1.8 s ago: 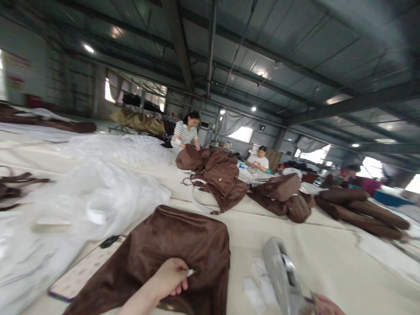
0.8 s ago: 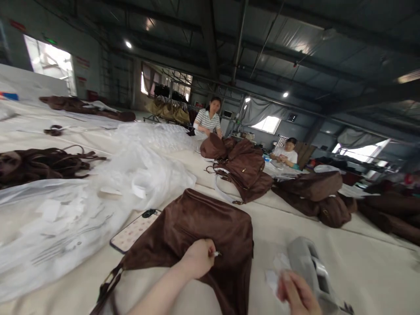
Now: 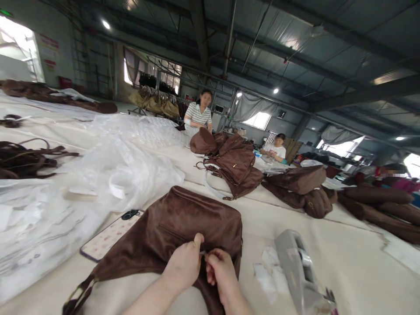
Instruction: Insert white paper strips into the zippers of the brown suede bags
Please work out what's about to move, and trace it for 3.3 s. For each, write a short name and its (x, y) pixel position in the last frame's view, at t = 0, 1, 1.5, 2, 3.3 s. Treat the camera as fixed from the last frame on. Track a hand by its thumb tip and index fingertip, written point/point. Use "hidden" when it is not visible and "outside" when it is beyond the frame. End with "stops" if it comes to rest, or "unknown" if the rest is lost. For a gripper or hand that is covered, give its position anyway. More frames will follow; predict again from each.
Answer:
brown suede bag: (190, 234) (192, 236) (191, 230) (190, 224) (193, 234)
small folded white paper strip: (203, 254) (212, 251) stops
left hand: (198, 254)/(204, 244) (205, 254)/(211, 256) unknown

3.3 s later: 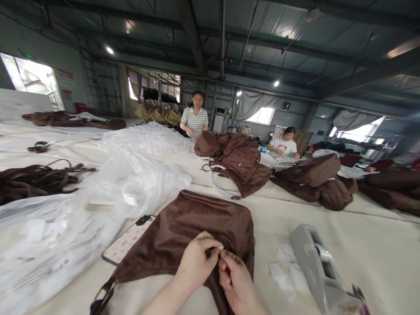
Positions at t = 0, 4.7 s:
brown suede bag: (200, 234) (207, 242)
small folded white paper strip: (220, 249) (250, 263)
left hand: (215, 249)/(224, 250) (173, 248)/(170, 252)
right hand: (222, 252)/(223, 263) (248, 258)/(250, 266)

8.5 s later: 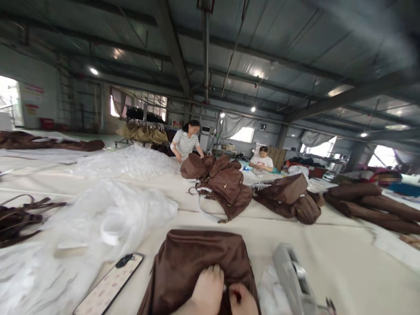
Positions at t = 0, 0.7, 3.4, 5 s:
brown suede bag: (200, 267) (198, 273) (201, 272) (200, 257)
left hand: (218, 282)/(220, 278) (221, 288)/(224, 262) (167, 256)/(173, 253) (103, 246)/(114, 235)
right hand: (234, 291)/(228, 291) (233, 293)/(229, 294) outside unknown

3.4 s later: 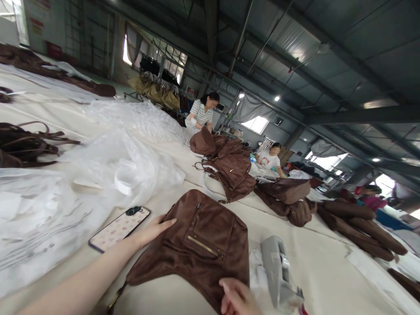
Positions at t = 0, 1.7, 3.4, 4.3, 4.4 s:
brown suede bag: (203, 241) (204, 228) hidden (205, 238) (204, 237)
left hand: (177, 219)/(179, 218) (120, 194)/(129, 187) (104, 153)/(108, 150) (209, 267)/(203, 277) (211, 268)/(205, 277)

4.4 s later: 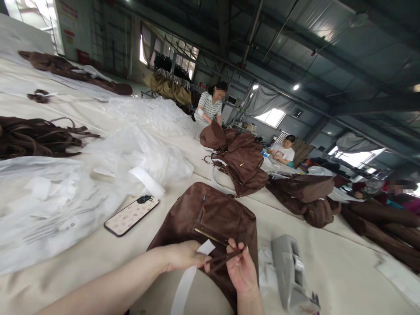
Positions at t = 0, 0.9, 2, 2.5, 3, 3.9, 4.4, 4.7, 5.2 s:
long white paper strip: (187, 282) (176, 294) (182, 287) (192, 280) (193, 275) (196, 267) (181, 281) (190, 292) (187, 286)
left hand: (213, 261)/(207, 270) (215, 280)/(209, 280) (210, 272)/(197, 270) (215, 260)/(195, 266) unknown
right hand: (244, 250)/(241, 248) (242, 246)/(242, 242) (230, 245)/(231, 245) (223, 250)/(224, 248) (232, 239)/(220, 246) (226, 242)/(222, 263) (232, 244)/(226, 246) (229, 243)/(224, 251) (236, 243)/(227, 245)

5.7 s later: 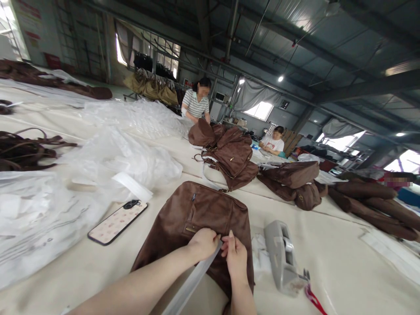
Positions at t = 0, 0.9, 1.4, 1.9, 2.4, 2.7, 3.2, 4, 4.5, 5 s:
brown suede bag: (202, 226) (201, 224) (201, 225) (201, 225) (201, 227) (202, 226) (196, 230) stops
long white paper strip: (194, 280) (194, 272) (191, 270) (189, 271) (186, 273) (184, 274) (175, 276) (175, 274) (166, 286) (167, 284)
piece of clear tape: hidden hidden hidden hidden hidden hidden (289, 247) (304, 278) (303, 291) (245, 254)
left hand: (220, 235)/(216, 245) (216, 244)/(215, 252) (214, 237)/(213, 246) (216, 239)/(214, 246) (213, 255)/(218, 247) (213, 248)/(216, 254) (207, 247)/(207, 256) (205, 248)/(205, 257) (205, 250)/(203, 262) (206, 253)/(204, 265)
right hand: (232, 233)/(223, 241) (228, 233)/(222, 244) (225, 234)/(221, 245) (218, 241)/(217, 251) (221, 238)/(220, 250) (221, 237)/(220, 250) (280, 257)/(278, 254) (311, 283)/(308, 285) (303, 298)/(304, 299) (246, 263)/(247, 262)

